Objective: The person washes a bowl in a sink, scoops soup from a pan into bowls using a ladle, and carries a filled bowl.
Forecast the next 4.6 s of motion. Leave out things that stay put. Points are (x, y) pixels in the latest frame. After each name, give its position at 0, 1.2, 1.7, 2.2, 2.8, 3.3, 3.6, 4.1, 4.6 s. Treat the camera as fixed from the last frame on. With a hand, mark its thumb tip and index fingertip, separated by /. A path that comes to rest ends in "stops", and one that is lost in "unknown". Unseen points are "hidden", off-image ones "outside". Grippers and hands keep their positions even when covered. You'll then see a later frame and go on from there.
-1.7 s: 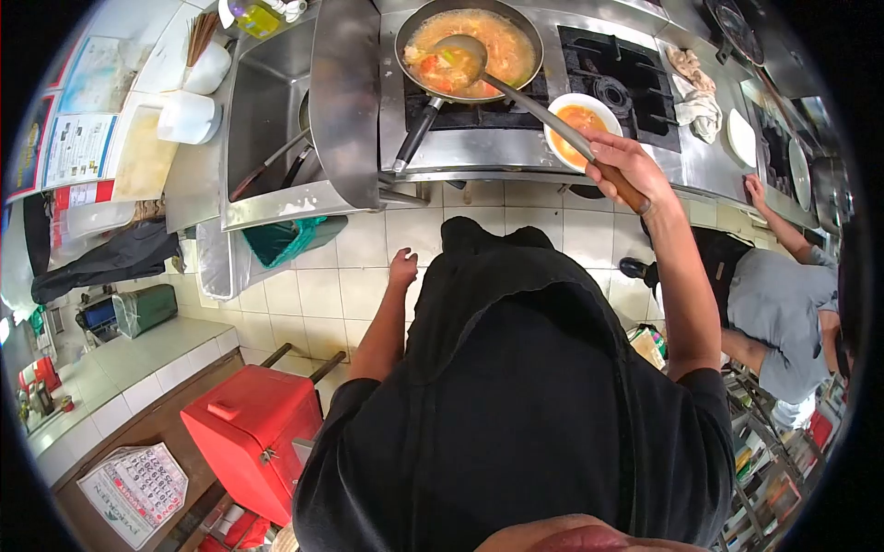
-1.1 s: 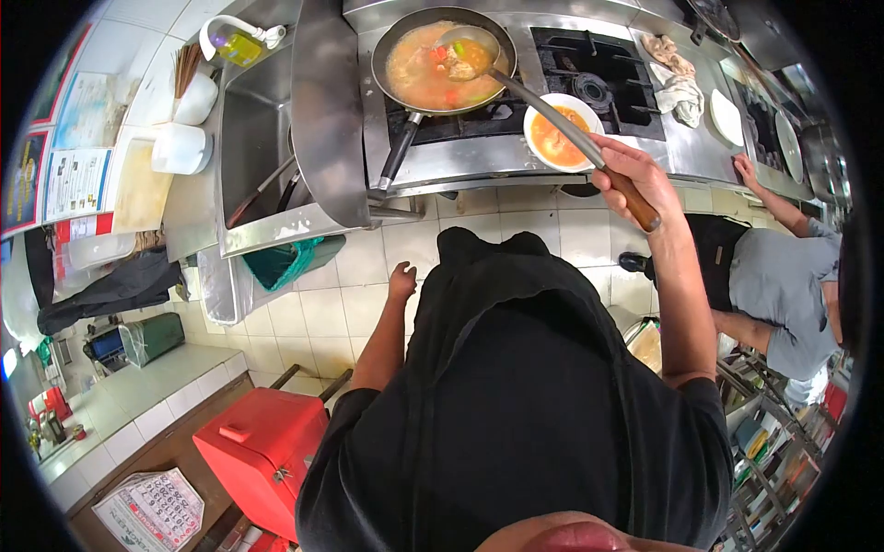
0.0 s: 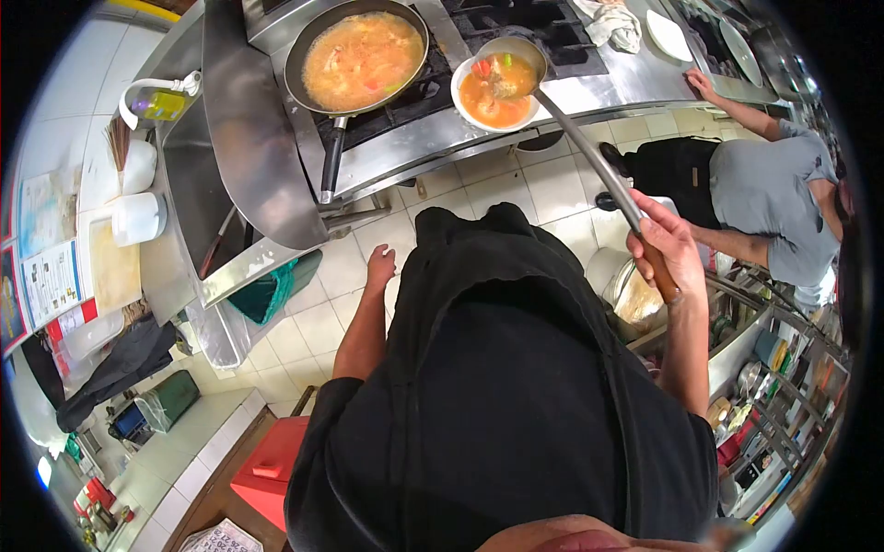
long metal ladle with wooden handle: (580, 142) (432, 61) (411, 105) (429, 96) (462, 73) (462, 75) (466, 72) (579, 53) (714, 116)
left hand: (393, 250)/(388, 245) (386, 267)/(380, 262) (385, 270)/(380, 266) (384, 268)/(378, 263) (386, 259)/(380, 254) (387, 258)/(381, 253) (387, 261)/(381, 253) (387, 254)/(380, 245) (388, 244)/(383, 239)
right hand: (644, 218)/(629, 195) (477, 105)/(468, 78) (462, 125)/(453, 116) (490, 107)/(473, 102) (519, 96)/(500, 85) (510, 106)/(498, 90) (516, 98)/(502, 88) (642, 101)/(620, 83) (735, 165)/(725, 149)

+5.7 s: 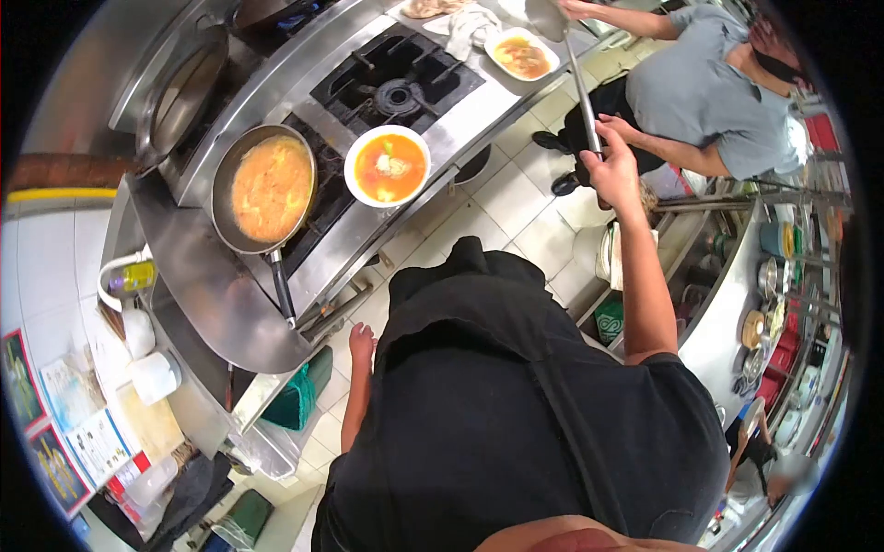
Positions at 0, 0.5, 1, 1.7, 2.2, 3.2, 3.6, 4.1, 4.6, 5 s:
long metal ladle with wooden handle: (580, 91) (352, 128) (309, 193) (311, 226) (288, 185) (290, 238) (297, 224) (306, 235) (306, 247) (311, 223)
left hand: (369, 325)/(363, 321) (365, 332)/(360, 329) (375, 356)/(370, 355) (363, 345)/(359, 343) (372, 351)/(368, 348) stops
right hand: (586, 153)/(598, 124) (426, 191)/(407, 151) (373, 220)/(354, 195) (350, 216)/(346, 210) (363, 213)/(341, 186) (336, 251)/(331, 231) (342, 245)/(334, 217) (358, 260)/(348, 229) (350, 236)/(343, 229) (357, 243)/(349, 217)

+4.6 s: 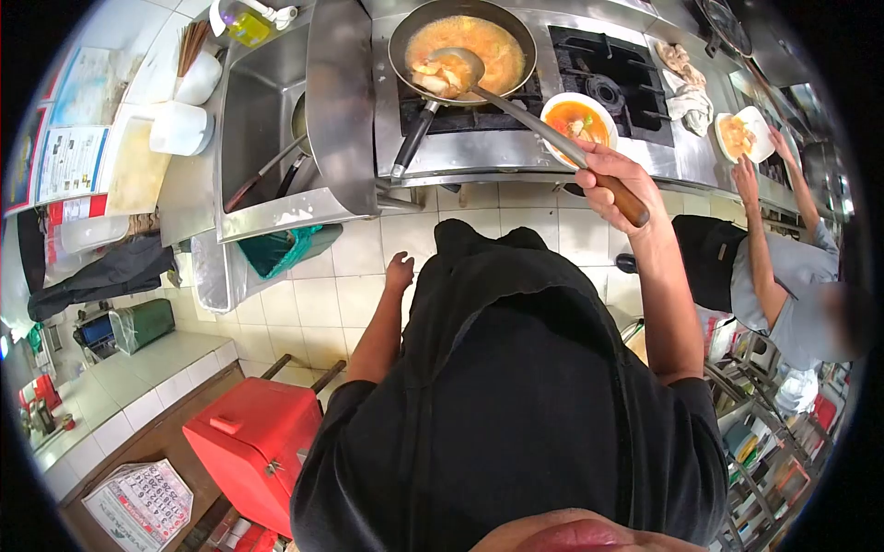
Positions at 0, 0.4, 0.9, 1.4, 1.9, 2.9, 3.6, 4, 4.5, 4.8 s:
long metal ladle with wooden handle: (533, 123) (559, 112) (559, 100) (617, 98) (772, 178) (772, 224) (584, 100) (581, 105) (586, 104) (579, 101)
left hand: (412, 258)/(406, 253) (414, 259)/(409, 253) (419, 255)/(414, 250) (419, 260)/(415, 253) (411, 252)/(406, 247) (425, 239)/(421, 233) (414, 253)/(409, 247) (403, 256)/(398, 252) (410, 245)/(409, 240) (413, 261)/(407, 252)
right hand: (592, 154)/(573, 143) (593, 164)/(585, 140) (602, 139)/(587, 123) (665, 150)/(649, 135) (782, 232)/(773, 208) (748, 263)/(759, 240) (607, 152)/(599, 123) (590, 154)/(587, 127) (595, 161)/(591, 130) (598, 161)/(591, 128)

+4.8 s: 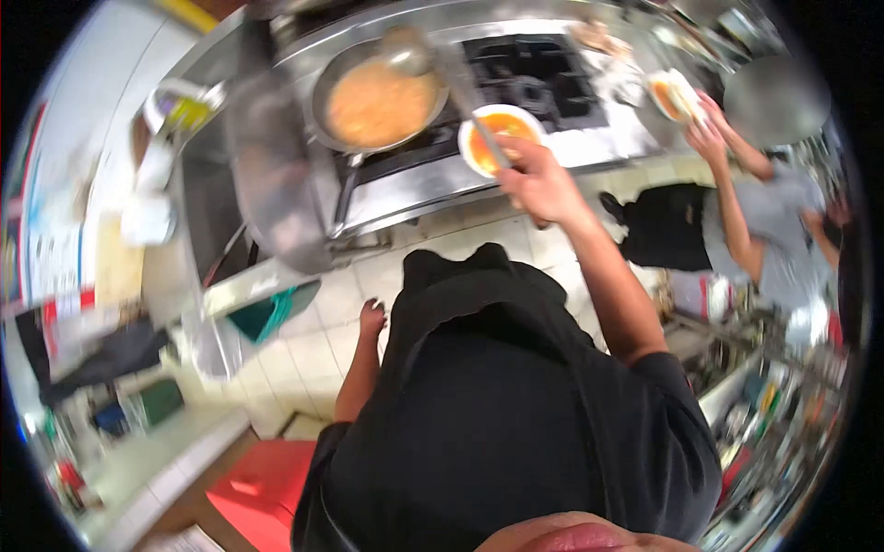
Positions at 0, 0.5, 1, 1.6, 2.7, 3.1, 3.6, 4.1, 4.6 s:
long metal ladle with wooden handle: (472, 121) (443, 117) (427, 139) (475, 124) (677, 187) (673, 185) (576, 130) (448, 140) (423, 157)
left hand: (381, 303)/(375, 295) (381, 306)/(376, 301) (378, 305)/(374, 301) (384, 301)/(378, 295) (391, 274)/(386, 267) (387, 279)/(382, 273) (383, 282)/(378, 277) (380, 312)/(375, 308) (376, 305)/(372, 301)
right hand: (504, 175)/(493, 143) (474, 173)/(473, 144) (467, 164)/(459, 153) (524, 156)/(507, 141) (678, 229)/(676, 217) (654, 236)/(665, 221) (599, 219)/(602, 181) (499, 202)/(493, 170) (484, 192)/(472, 173)

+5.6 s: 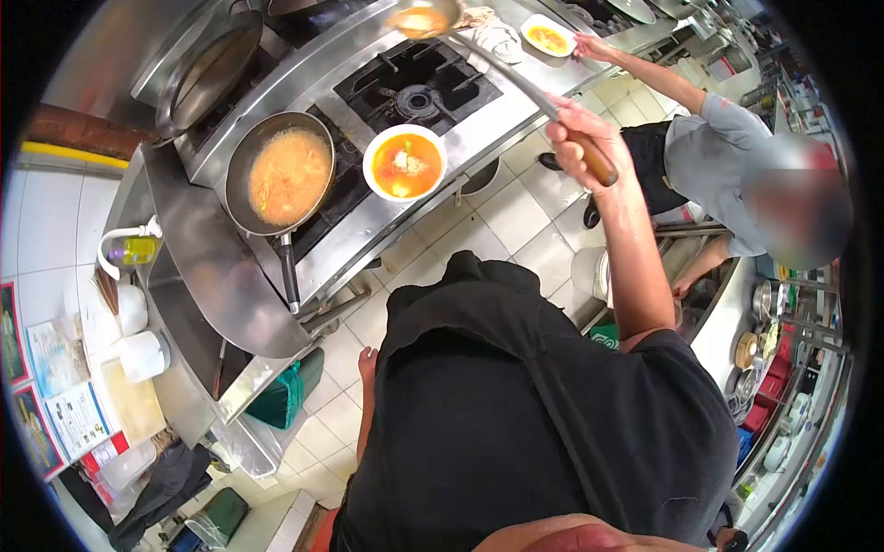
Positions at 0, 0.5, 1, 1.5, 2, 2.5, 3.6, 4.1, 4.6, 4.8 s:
long metal ladle with wooden handle: (514, 77) (594, 69) (601, 72) (365, 127) (343, 190) (310, 231) (386, 250) (621, 318) (645, 270) (640, 258)
left hand: (375, 346)/(368, 344) (370, 336)/(365, 333) (375, 341)/(368, 336) (373, 348)/(367, 347) (383, 369)/(375, 368) (363, 351)/(359, 348) (355, 352)/(354, 346) (361, 334)/(357, 325) (380, 341)/(376, 334) (380, 344)/(375, 336)
right hand: (568, 109)/(545, 98) (599, 93)/(601, 87) (598, 112)/(606, 94) (435, 178)/(418, 146) (399, 218)/(390, 194) (360, 251)/(353, 229) (426, 294)/(417, 262) (615, 388)/(619, 350) (633, 335)/(643, 304) (623, 318)/(638, 288)

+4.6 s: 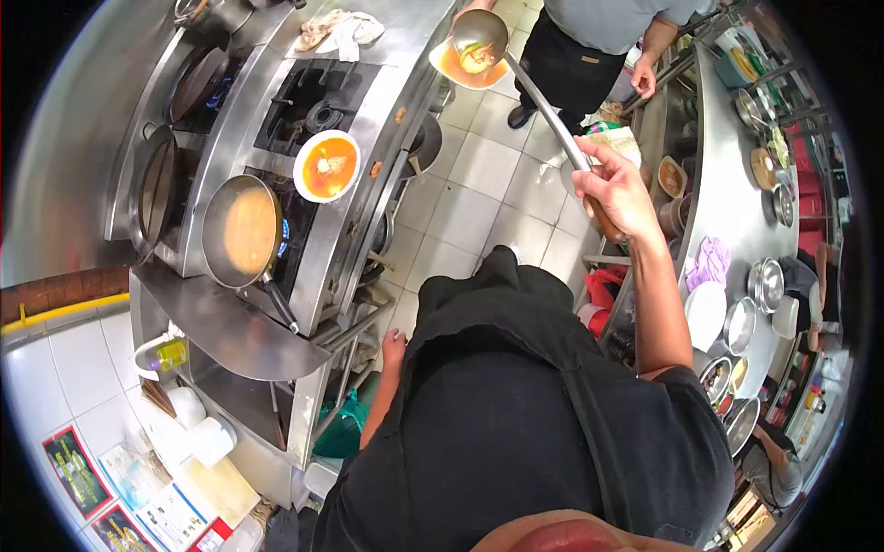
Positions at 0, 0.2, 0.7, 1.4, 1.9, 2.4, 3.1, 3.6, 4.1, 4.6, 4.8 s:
long metal ladle with wooden handle: (544, 109) (539, 106) (421, 112) (256, 228) (255, 200) (268, 219) (274, 247) (272, 245) (300, 168) (349, 165) (353, 163)
left hand: (403, 332)/(398, 327) (404, 334)/(398, 330) (395, 329)/(391, 327) (397, 370)/(398, 369) (392, 356)/(388, 357) (392, 349)/(389, 349) (386, 352)/(381, 352) (381, 347)/(376, 344) (388, 347)/(384, 346) (381, 338)/(376, 335) (376, 336)/(372, 334)
right hand: (576, 177)/(573, 144) (563, 170)/(562, 136) (492, 196)/(483, 154) (302, 232)/(289, 216) (307, 203)/(289, 190) (307, 216)/(298, 204) (310, 247)/(301, 238) (305, 236)/(299, 233) (362, 166)/(352, 152) (411, 191)/(399, 167) (424, 198)/(406, 170)

